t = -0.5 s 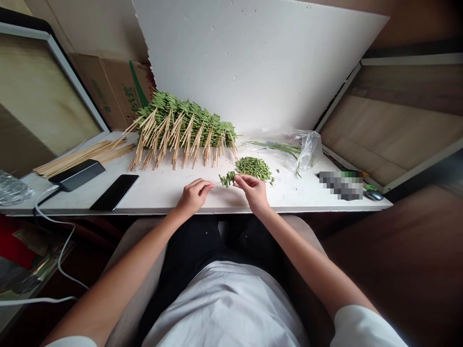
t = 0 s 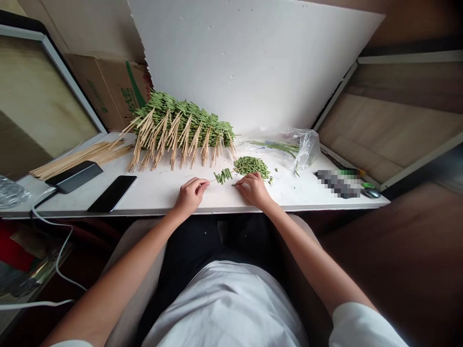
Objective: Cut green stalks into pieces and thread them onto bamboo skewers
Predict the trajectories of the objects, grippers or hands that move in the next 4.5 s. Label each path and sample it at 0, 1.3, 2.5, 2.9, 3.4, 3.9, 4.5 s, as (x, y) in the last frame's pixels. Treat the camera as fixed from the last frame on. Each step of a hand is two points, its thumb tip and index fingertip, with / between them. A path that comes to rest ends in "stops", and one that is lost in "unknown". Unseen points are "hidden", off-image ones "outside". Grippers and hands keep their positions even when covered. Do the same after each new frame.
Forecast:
short green stalk piece: (235, 185) (240, 174) (239, 176) (237, 177) (235, 175) (231, 178) (230, 181)
left hand: (207, 184)/(209, 184) (209, 186)/(211, 187) (207, 187)/(211, 189) (205, 187)/(210, 189) (197, 191)/(208, 191) (202, 188)/(211, 188) (201, 188)/(211, 189)
right hand: (237, 184)/(237, 184) (250, 170)/(246, 171) (246, 172)/(242, 174) (245, 173)/(241, 174) (241, 175)/(237, 176) (234, 178)/(234, 182) (231, 180)/(231, 184)

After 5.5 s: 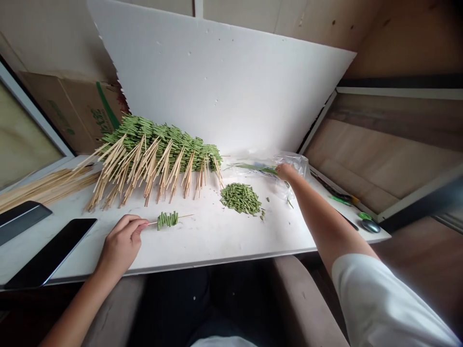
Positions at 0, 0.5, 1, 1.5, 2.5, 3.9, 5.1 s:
bamboo skewer with green pieces: (162, 221) (149, 217) (126, 237) (61, 330) stops
long green stalk: hidden hidden (262, 167) (284, 135) (198, 226) (175, 222) (177, 236)
left hand: (141, 224)/(150, 225) (138, 226)/(148, 228) (140, 227)/(148, 229) (140, 230)/(144, 232) (187, 226)/(189, 227) (170, 223)/(181, 221) (196, 238)/(191, 218)

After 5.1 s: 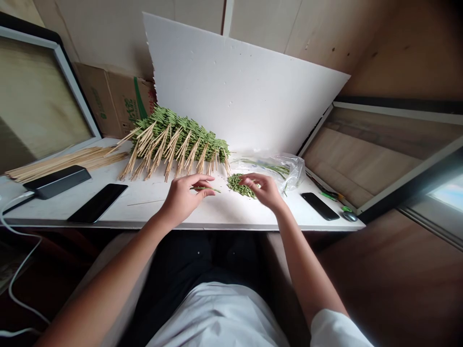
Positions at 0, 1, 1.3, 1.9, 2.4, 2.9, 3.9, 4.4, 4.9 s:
long green stalk: (205, 189) (208, 202) (208, 193) (205, 193) (213, 192) (207, 201) (208, 191) (213, 193) (212, 199)
left hand: (219, 190)/(215, 179) (219, 200)/(222, 209) (207, 191)/(214, 194) (212, 194)/(219, 185) (217, 195)/(218, 193) (217, 200)/(220, 208) (208, 190)/(215, 189) (219, 195)/(219, 193) (216, 198)/(219, 204)
right hand: (243, 182)/(239, 179) (226, 202)/(226, 203) (224, 196)/(224, 196) (228, 189)/(225, 195) (222, 196)/(220, 191) (226, 201)/(224, 202) (231, 186)/(229, 193) (223, 190)/(223, 189) (220, 197)/(219, 200)

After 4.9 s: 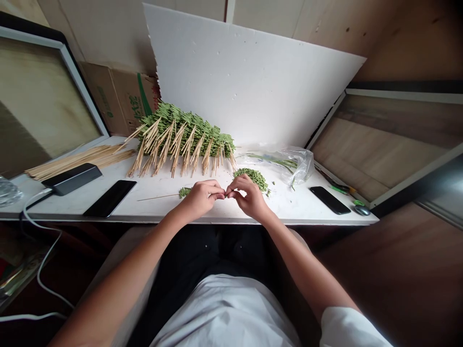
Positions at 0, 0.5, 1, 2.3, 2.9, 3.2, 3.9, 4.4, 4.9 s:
left hand: (223, 193)/(226, 199) (221, 190)/(224, 193) (216, 188)/(222, 190) (221, 197)/(226, 204) (217, 191)/(223, 195) (217, 191)/(224, 181) (221, 194)/(225, 199) (221, 195)/(226, 199) (219, 192)/(224, 189)
right hand: (226, 192)/(225, 195) (236, 185)/(239, 187) (237, 182)/(239, 192) (230, 193)/(229, 193) (238, 189)/(240, 193) (234, 186)/(233, 189) (225, 193)/(224, 196) (236, 189)/(237, 190) (233, 184)/(233, 188)

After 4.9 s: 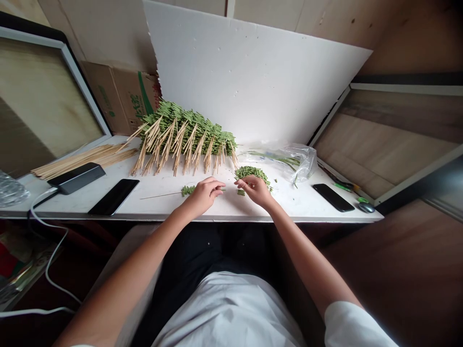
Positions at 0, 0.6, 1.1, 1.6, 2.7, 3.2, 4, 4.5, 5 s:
left hand: (221, 190)/(227, 187) (225, 189)/(227, 191) (226, 187)/(226, 192) (227, 190)/(226, 193) (227, 191)/(228, 196) (230, 195)/(227, 203) (226, 203)/(220, 205) (224, 182)/(222, 190) (223, 184)/(224, 187)
right hand: (236, 182)/(236, 186) (226, 190)/(228, 190) (240, 180)/(237, 183) (238, 188)/(242, 189) (228, 193)/(224, 192) (230, 192)/(230, 193) (228, 191)/(229, 196) (237, 187)/(240, 188) (236, 186)/(239, 188)

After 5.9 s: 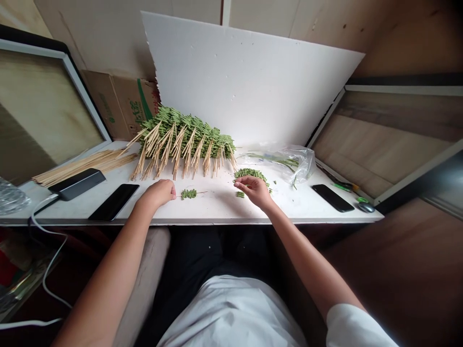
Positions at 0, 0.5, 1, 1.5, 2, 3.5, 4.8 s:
bamboo skewer with green pieces: (184, 195) (209, 175) (219, 177) (220, 177) (221, 177) (214, 174) (219, 178)
long green stalk: (237, 183) (244, 177) (244, 176) (244, 175) (243, 176) (250, 172) (242, 174)
left hand: (173, 199)/(173, 198) (195, 180)/(197, 180) (204, 182)/(205, 182) (203, 182)/(205, 183) (203, 182)/(206, 183) (199, 176)/(202, 178) (202, 180)/(206, 182)
right hand: (234, 184)/(234, 183) (246, 173)/(243, 175) (249, 172)/(245, 173) (249, 172)/(246, 172) (247, 172)/(247, 172) (250, 171)/(249, 169) (250, 172)/(248, 172)

